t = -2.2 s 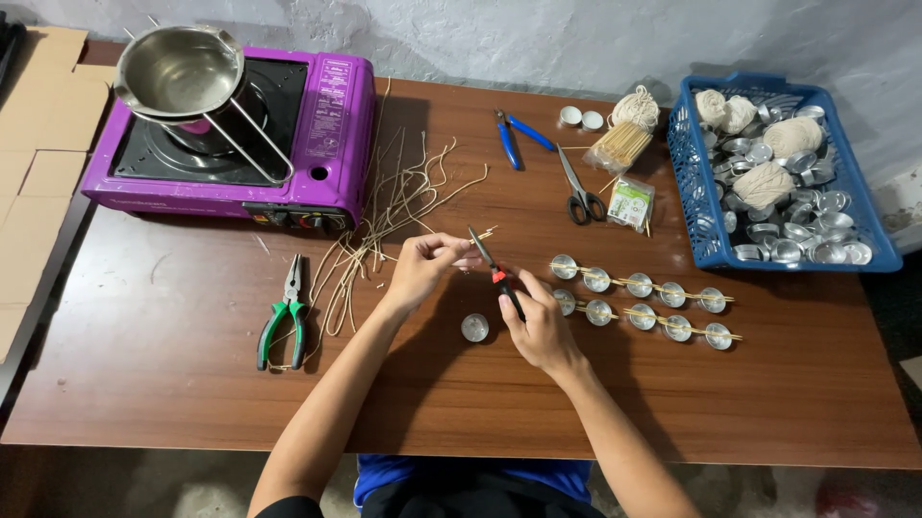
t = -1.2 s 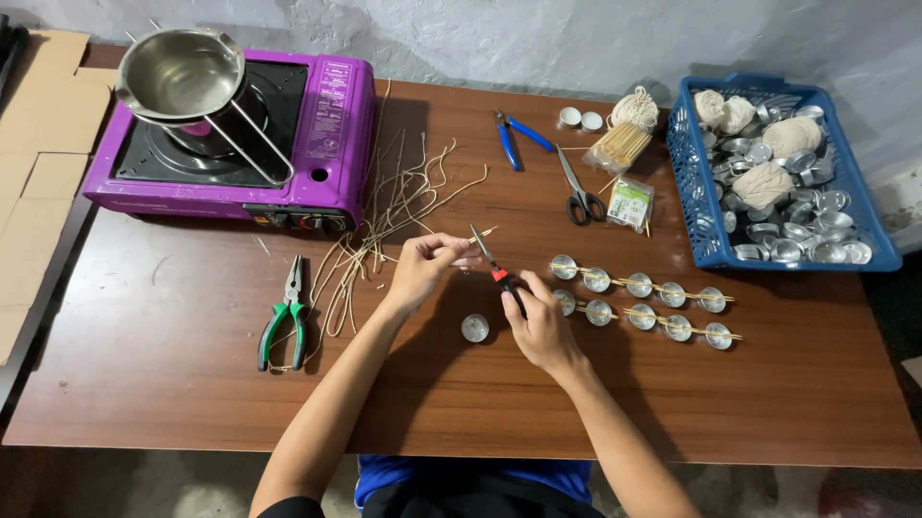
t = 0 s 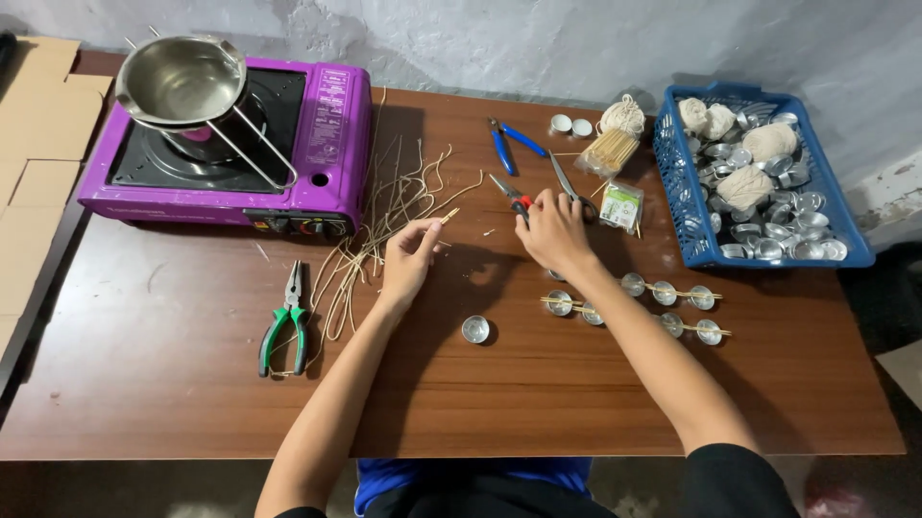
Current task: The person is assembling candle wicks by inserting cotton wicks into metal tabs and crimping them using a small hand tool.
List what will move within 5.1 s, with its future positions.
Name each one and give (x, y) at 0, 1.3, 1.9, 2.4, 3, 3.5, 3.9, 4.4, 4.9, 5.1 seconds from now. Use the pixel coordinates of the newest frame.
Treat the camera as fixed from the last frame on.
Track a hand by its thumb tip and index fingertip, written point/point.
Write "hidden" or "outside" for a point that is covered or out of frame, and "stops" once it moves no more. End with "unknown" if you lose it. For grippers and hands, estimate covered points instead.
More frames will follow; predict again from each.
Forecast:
black-handled scissors: (568, 190) (569, 192) (579, 178) (476, 268) (436, 261) (434, 270) (433, 271) (530, 211) (583, 189) (575, 191)
short wooden stick: (445, 219) (458, 276) stops
left hand: (439, 223)/(445, 221) (413, 262)/(407, 253) (421, 248)/(412, 237) (419, 241)/(400, 232) (414, 247)/(406, 234) (417, 251)/(408, 237) (413, 250)/(405, 238) (420, 244)/(415, 239) (440, 246)/(425, 243) (430, 238)/(421, 233)
right hand: (519, 220)/(537, 220) (570, 214)/(581, 198) (579, 210)/(586, 187) (478, 270)/(471, 288) (427, 284)/(434, 289) (423, 285)/(432, 297) (425, 293)/(430, 303) (517, 237)/(524, 221) (588, 216)/(589, 196) (581, 218)/(584, 200)

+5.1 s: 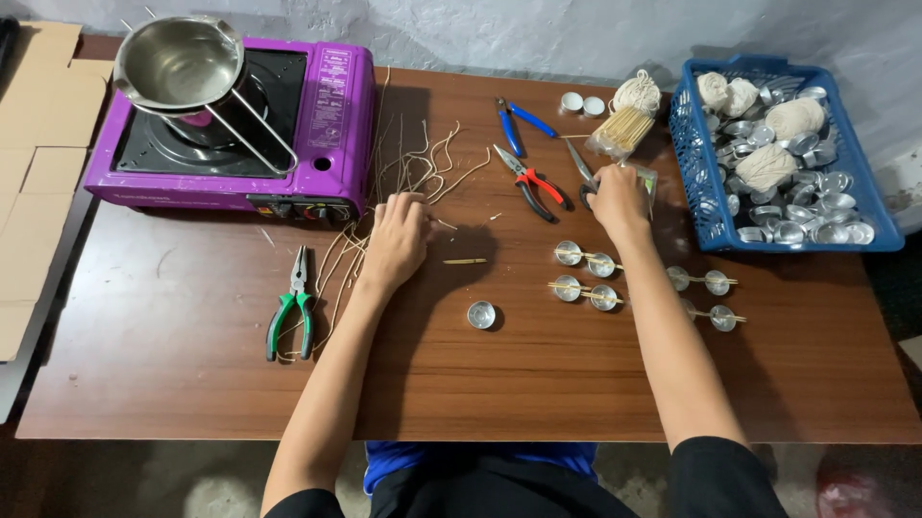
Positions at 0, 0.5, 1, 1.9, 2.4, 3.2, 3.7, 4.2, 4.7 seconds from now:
short wooden stick: (464, 260) (464, 260) (463, 266) (487, 245) stops
waxed cotton wick: (442, 223) (437, 221) (444, 224) (476, 235) (477, 234) (487, 244) stops
left hand: (435, 224)/(426, 219) (426, 212)/(428, 209) (438, 210)/(437, 207) (476, 231)/(473, 223) (477, 234)/(475, 227) (492, 249)/(492, 242) (480, 241)/(471, 229) (487, 246)/(489, 239) (490, 251)/(487, 237)
right hand: (591, 203)/(595, 184) (584, 199)/(590, 189) (470, 268)/(474, 260) (489, 257)/(489, 255) (488, 256)/(488, 256) (494, 249)/(492, 242) (490, 247)/(486, 239) stops

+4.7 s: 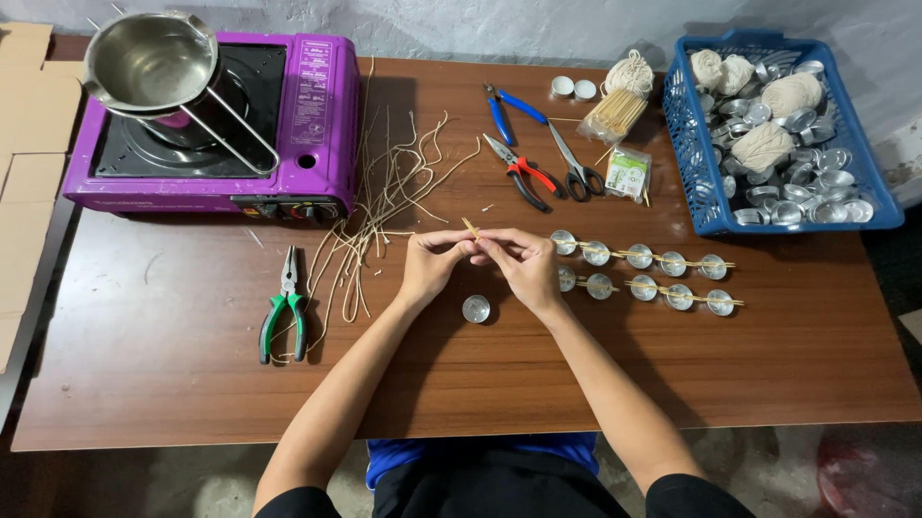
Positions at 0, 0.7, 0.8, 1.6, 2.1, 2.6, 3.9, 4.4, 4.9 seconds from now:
short wooden stick: (474, 232) (473, 230) (474, 232) (469, 239) (469, 239) (470, 239) (476, 240) (476, 231) (480, 274)
waxed cotton wick: (474, 239) (475, 240) (475, 241) (472, 246) (472, 246) (473, 247) (472, 250) (476, 231) (479, 274)
left hand: (482, 243)/(478, 229) (486, 245)/(481, 232) (488, 246)/(482, 233) (480, 242)/(477, 242) (476, 239)/(472, 235) (475, 240)/(471, 234) (475, 233)/(473, 230) (467, 227)/(467, 223) (463, 283)/(466, 273)
right hand: (479, 240)/(474, 231) (480, 240)/(475, 246) (481, 241)/(477, 247) (477, 248)/(474, 241) (478, 250)/(474, 243) (478, 250)/(475, 245) (481, 239)/(477, 238) (490, 238)/(488, 228) (501, 275)/(496, 275)

